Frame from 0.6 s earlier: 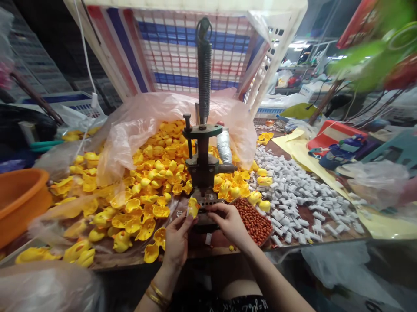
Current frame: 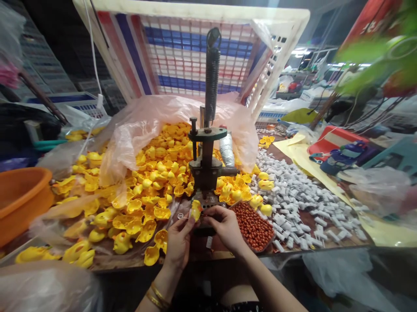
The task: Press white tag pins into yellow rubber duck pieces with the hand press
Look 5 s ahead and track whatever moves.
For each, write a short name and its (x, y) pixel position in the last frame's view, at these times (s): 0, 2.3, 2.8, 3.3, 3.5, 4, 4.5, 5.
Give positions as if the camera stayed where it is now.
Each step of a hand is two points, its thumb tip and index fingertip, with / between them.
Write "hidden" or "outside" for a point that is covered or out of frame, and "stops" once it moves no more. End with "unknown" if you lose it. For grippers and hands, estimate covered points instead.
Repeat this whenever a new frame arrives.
yellow duck piece: (155, 250) (155, 250) (171, 234) (186, 232) (190, 230) (201, 235) (192, 237) (187, 228)
white tag pin: hidden hidden hidden (275, 203) (270, 194) (206, 231) (196, 249) (188, 238)
right hand: (204, 218)/(203, 216) (262, 164)/(260, 163) (276, 203)/(277, 203) (278, 204)/(276, 201) (269, 197)/(269, 192) (207, 235)/(208, 233) (199, 249)/(198, 253) (215, 233)/(207, 226)

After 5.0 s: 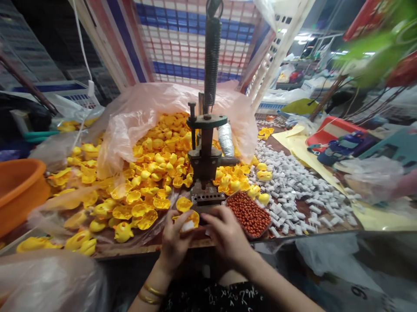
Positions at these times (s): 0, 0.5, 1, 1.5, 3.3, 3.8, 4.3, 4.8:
yellow duck piece: (187, 214) (189, 205) (191, 204) (192, 204) hidden hidden hidden hidden
yellow duck piece: hidden hidden hidden hidden hidden hidden (189, 201) (189, 209)
white tag pin: hidden hidden hidden hidden hidden (282, 163) (215, 203) (201, 205)
left hand: (193, 223)/(190, 211) (187, 207)/(188, 204) (191, 207)/(192, 206) (191, 208)/(192, 206) unknown
right hand: (213, 221)/(206, 215) (230, 206)/(227, 206) (201, 212)/(198, 212) (197, 213)/(197, 211) (267, 160)/(264, 161) (282, 163)/(282, 162) (214, 206)/(211, 202) (191, 224)/(197, 226)

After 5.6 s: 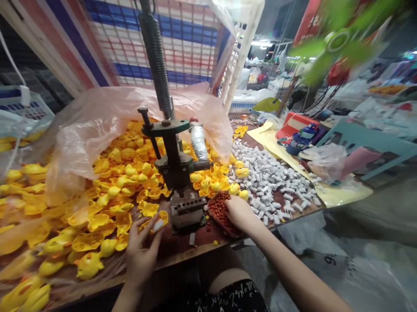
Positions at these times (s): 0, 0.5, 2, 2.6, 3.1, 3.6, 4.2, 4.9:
hand press lever with taped handle: (198, 141) (198, 141) (201, 124) (199, 143) stops
yellow duck piece: (155, 218) (176, 215) hidden hidden hidden hidden hidden hidden
yellow duck piece: hidden hidden hidden hidden (171, 226) (171, 240) (172, 237) (170, 219)
left hand: (163, 227)/(160, 215) (174, 221)/(173, 215) unknown
right hand: (225, 209)/(222, 211) (191, 222)/(184, 224) (201, 108)/(196, 115) (270, 173)/(269, 171) (212, 200)/(211, 198) (182, 246)/(175, 250) (182, 252)/(170, 247) (221, 208)/(219, 212)

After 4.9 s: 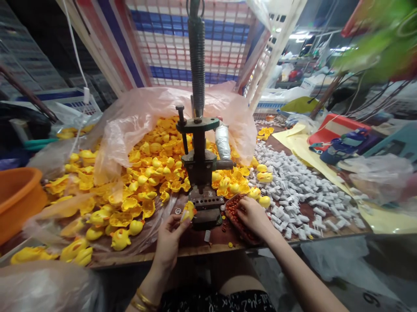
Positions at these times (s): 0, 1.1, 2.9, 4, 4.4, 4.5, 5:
yellow duck piece: (189, 211) (197, 196) hidden hidden hidden hidden hidden
yellow duck piece: hidden hidden (166, 212) (188, 216) (187, 210) (181, 206) (194, 207)
white tag pin: hidden hidden (264, 174) (209, 209) (191, 221) (182, 215) hidden
left hand: (190, 218)/(187, 217) (200, 199)/(199, 193) (170, 216)/(168, 220) (186, 228)/(183, 218) (191, 222)/(190, 216) (187, 215)/(180, 211) (192, 212)/(190, 206)
right hand: (239, 209)/(237, 213) (224, 164)/(221, 167) (257, 177)/(265, 181) (189, 224)/(202, 222) (217, 209)/(217, 211) (250, 209)/(244, 209) (204, 217)/(200, 218)

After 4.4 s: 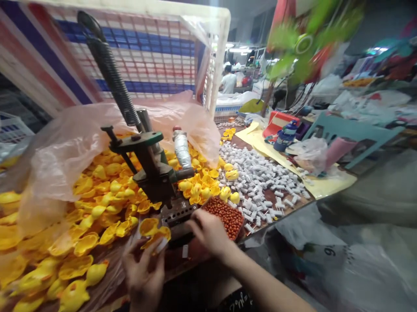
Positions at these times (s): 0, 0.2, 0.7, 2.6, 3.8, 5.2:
yellow duck piece: (155, 234) (148, 231) (161, 228) hidden hidden hidden
yellow duck piece: hidden hidden hidden hidden (147, 242) (168, 239)
white tag pin: (160, 245) (150, 241) hidden hidden hidden hidden
left hand: (160, 247)/(159, 239) (156, 240)/(149, 238) (158, 235)/(158, 228) (128, 230)/(118, 227) (145, 246)/(142, 238) (156, 240)/(153, 223)
right hand: (188, 222)/(189, 224) (222, 211)/(218, 213) (174, 236)/(169, 238) (237, 182)/(238, 183) (233, 185)/(233, 179) (175, 258)/(158, 249)

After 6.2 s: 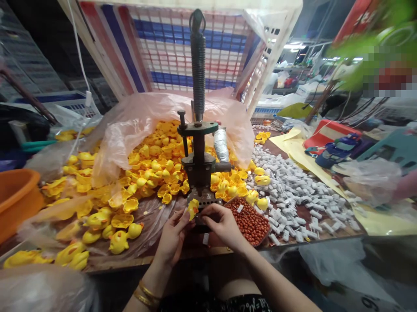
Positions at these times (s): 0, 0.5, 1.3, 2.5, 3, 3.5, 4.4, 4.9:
yellow duck piece: (194, 208) (192, 207) (190, 199) (198, 199) (197, 198) hidden hidden hidden
yellow duck piece: hidden hidden (164, 193) (164, 193) (164, 193) (164, 193) (167, 191) (187, 211)
white tag pin: (240, 209) (240, 209) (240, 209) (240, 209) (240, 209) (240, 209) (234, 207) (211, 221)
left hand: (193, 211)/(191, 209) (191, 211)/(192, 208) (190, 202)/(191, 199) (198, 202)/(202, 198) (199, 201)/(200, 199) unknown
right hand: (204, 217)/(202, 217) (195, 218)/(199, 216) (202, 200)/(201, 202) (223, 159)/(220, 165) unknown

